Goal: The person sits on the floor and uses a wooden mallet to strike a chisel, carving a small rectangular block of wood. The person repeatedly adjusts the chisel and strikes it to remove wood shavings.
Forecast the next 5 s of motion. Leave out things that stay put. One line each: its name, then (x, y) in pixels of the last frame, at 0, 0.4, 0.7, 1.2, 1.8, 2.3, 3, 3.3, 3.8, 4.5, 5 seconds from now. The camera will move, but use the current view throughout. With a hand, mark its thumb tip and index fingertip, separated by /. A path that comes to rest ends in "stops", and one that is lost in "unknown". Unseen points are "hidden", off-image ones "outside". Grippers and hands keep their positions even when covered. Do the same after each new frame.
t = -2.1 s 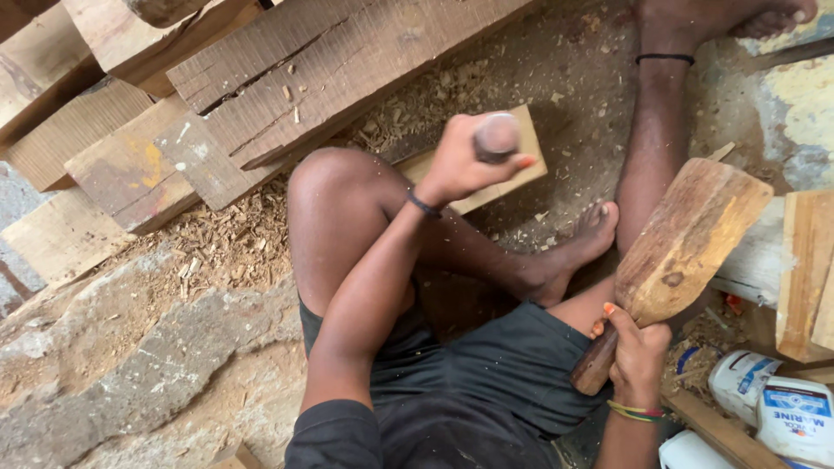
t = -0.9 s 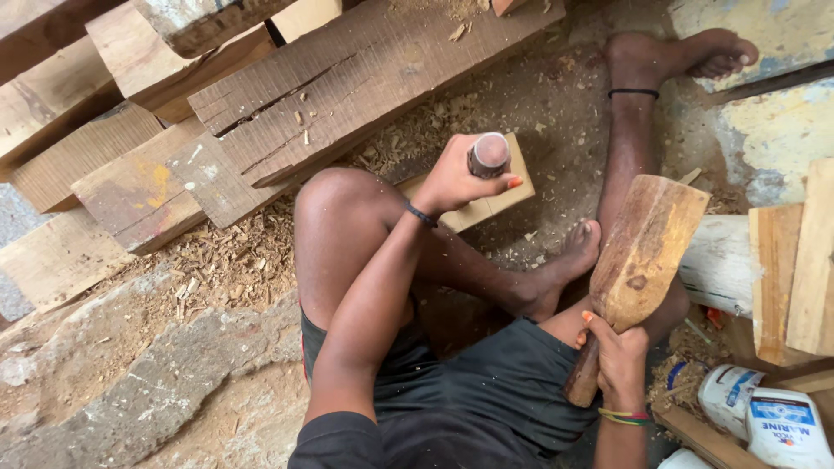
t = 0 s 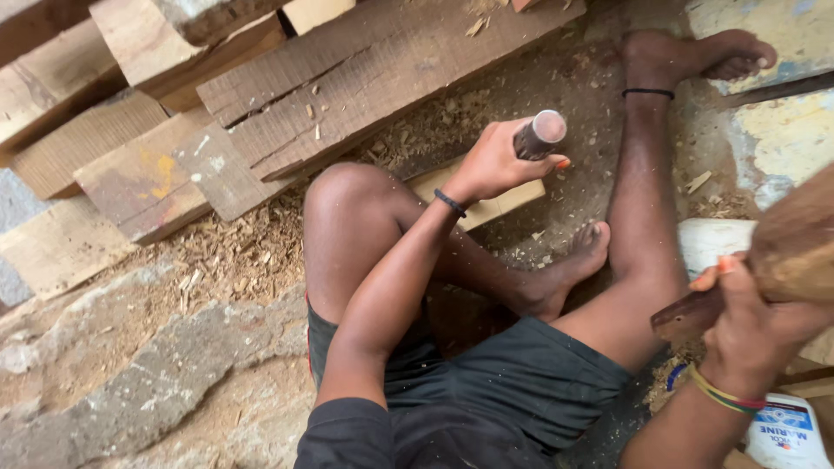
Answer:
wooden mallet: (788, 254) (808, 245) (620, 160) outside (816, 144) (672, 154) (624, 197) (589, 169) (781, 166) (794, 171) outside
chisel with round wooden handle: (540, 134) (536, 147) (520, 156) (531, 166) (521, 171) (524, 167) (520, 166) (517, 165) (514, 164) (536, 164) (531, 172)
left hand: (562, 166)/(545, 153) (562, 176)/(546, 157) (556, 179)/(544, 157) (549, 195)/(536, 172) (535, 200)/(528, 180) (541, 195)/(531, 176) (535, 200)/(528, 181) (531, 198)/(526, 173) (527, 195)/(524, 176) (546, 191)/(539, 168) (543, 200)/(537, 174)
right hand: (723, 264)/(756, 254) (759, 255)/(766, 258) (660, 244)/(726, 188) (727, 241)/(799, 222) (697, 252)/(823, 218) (660, 255)/(789, 191) (650, 272)/(787, 212) (625, 269)/(711, 194) (662, 254)/(777, 218) (685, 258)/(787, 234) (711, 256)/(824, 245)

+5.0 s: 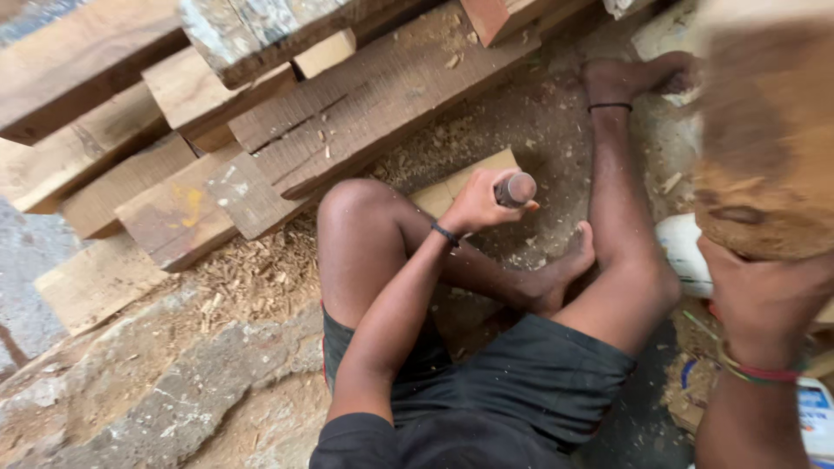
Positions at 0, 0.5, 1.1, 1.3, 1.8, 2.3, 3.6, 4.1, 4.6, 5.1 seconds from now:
wooden mallet: (769, 150) (655, 173) (601, 201) (809, 167) (567, 201) (820, 248) (759, 150) (746, 151) (637, 189) (672, 208)
chisel with round wooden handle: (513, 190) (521, 193) (507, 200) (523, 191) (522, 193) (521, 194) (517, 201) (517, 200) (516, 209) (511, 209)
left hand: (527, 213)/(519, 192) (536, 215)/(527, 193) (534, 215)/(528, 181) (534, 214)/(528, 189) (526, 213)/(525, 179) (538, 216)/(528, 195) (530, 220)/(521, 202) (526, 225)/(522, 204) (522, 232)/(522, 211) (520, 232)/(523, 212)
right hand: (674, 237)/(757, 210) (644, 255)/(709, 217) (631, 256)/(696, 211) (717, 242)/(768, 231) (602, 261)/(658, 198) (737, 255)/(750, 251) (648, 246)/(708, 223) (660, 252)/(740, 226) (628, 264)/(698, 229) (660, 279)/(718, 248)

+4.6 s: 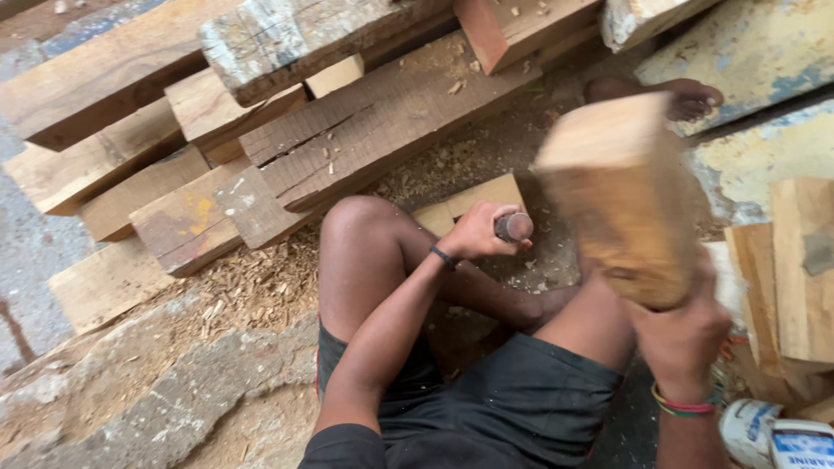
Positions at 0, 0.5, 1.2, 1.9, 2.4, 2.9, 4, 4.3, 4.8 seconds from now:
wooden mallet: (625, 208) (660, 228) (550, 237) (668, 275) (685, 274) (668, 273) (657, 275) (653, 276) (645, 278)
chisel with round wooden handle: (512, 227) (507, 226) (483, 200) (455, 169) (485, 180) (476, 175) (521, 199) (503, 184) (525, 186)
left hand: (517, 249)/(519, 228) (516, 249)/(519, 229) (506, 241)/(505, 224) (490, 166)/(478, 162) (511, 177)/(492, 165) (512, 184)/(496, 181) (549, 210)/(527, 199) (535, 194)/(508, 192) (554, 193)/(531, 180)
right hand: (617, 282)/(684, 249) (649, 297)/(706, 268) (583, 293)/(628, 241) (626, 331)/(635, 334) (638, 330)/(646, 332) (630, 323)/(636, 328) (620, 326)/(629, 325) (617, 325)/(628, 322) (613, 325)/(630, 315)

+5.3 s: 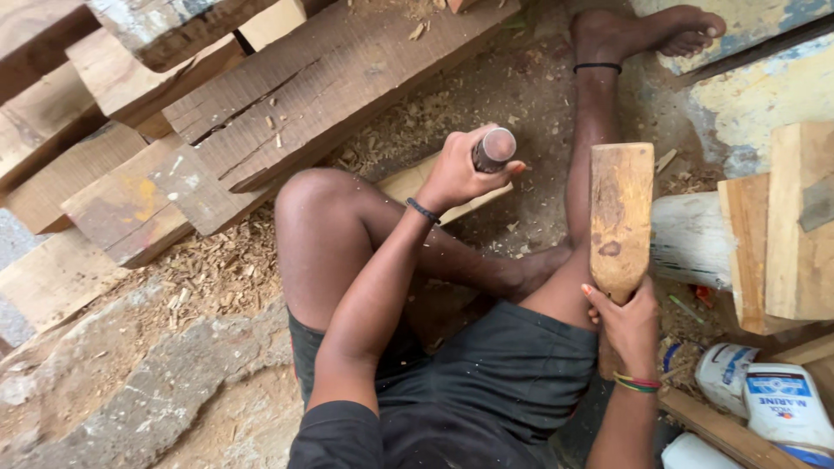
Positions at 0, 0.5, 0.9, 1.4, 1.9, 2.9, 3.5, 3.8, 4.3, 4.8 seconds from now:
wooden mallet: (619, 232) (585, 225) (583, 226) (582, 225) (572, 226) (802, 264) (611, 160) (754, 255) (561, 194) (767, 132)
chisel with round wooden handle: (493, 150) (489, 138) (513, 146) (515, 154) (500, 144) (506, 155) (501, 164) (504, 169) (490, 197) (499, 174)
left hand: (524, 169)/(500, 153) (516, 150)/(497, 134) (536, 163)/(518, 137) (536, 168)/(519, 147) (525, 159)/(506, 129) (530, 170)/(507, 148) (521, 186)/(506, 162) (518, 192)/(515, 172) (514, 200)/(502, 158) (512, 197)/(504, 170)
right hand: (588, 286)/(611, 275) (569, 286)/(613, 258) (568, 286)/(612, 259) (567, 286)/(618, 257) (565, 289)/(619, 259) (762, 259)/(789, 250) (604, 239)/(686, 183) (770, 233)/(809, 217) (585, 247)/(655, 187) (638, 229)/(695, 212)

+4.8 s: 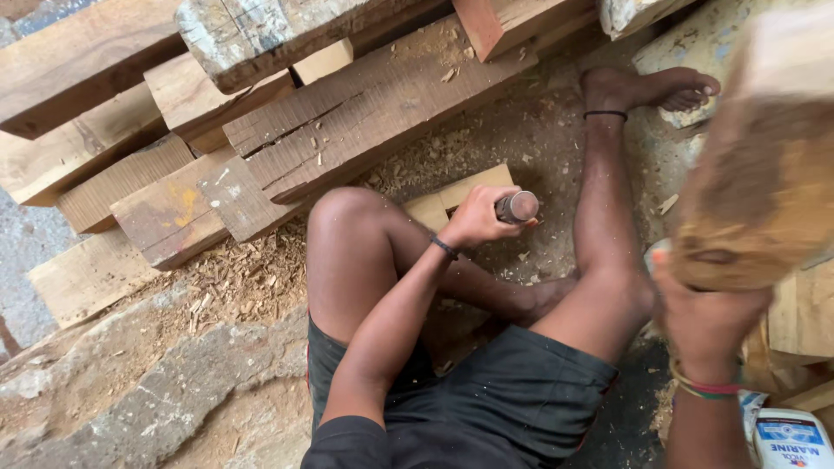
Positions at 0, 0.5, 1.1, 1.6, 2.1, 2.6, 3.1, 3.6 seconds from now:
wooden mallet: (756, 176) (722, 165) (674, 174) (569, 223) (650, 266) (589, 261) (596, 259) (588, 261)
chisel with round wooden handle: (516, 207) (516, 214) (509, 224) (488, 209) (486, 182) (494, 189) (497, 191) (482, 196)
left hand: (528, 228)/(521, 204) (525, 232)/(522, 209) (519, 241)/(520, 225) (506, 216)/(501, 208) (511, 174)/(497, 171) (517, 194)/(507, 183) (519, 202)/(509, 195) (510, 204)/(500, 199)
right hand: (646, 258)/(697, 244) (673, 255)/(728, 231) (643, 262)/(732, 218) (589, 289)/(641, 230) (608, 317)/(640, 301) (600, 316)/(635, 274) (596, 315)/(635, 275) (593, 317)/(632, 277)

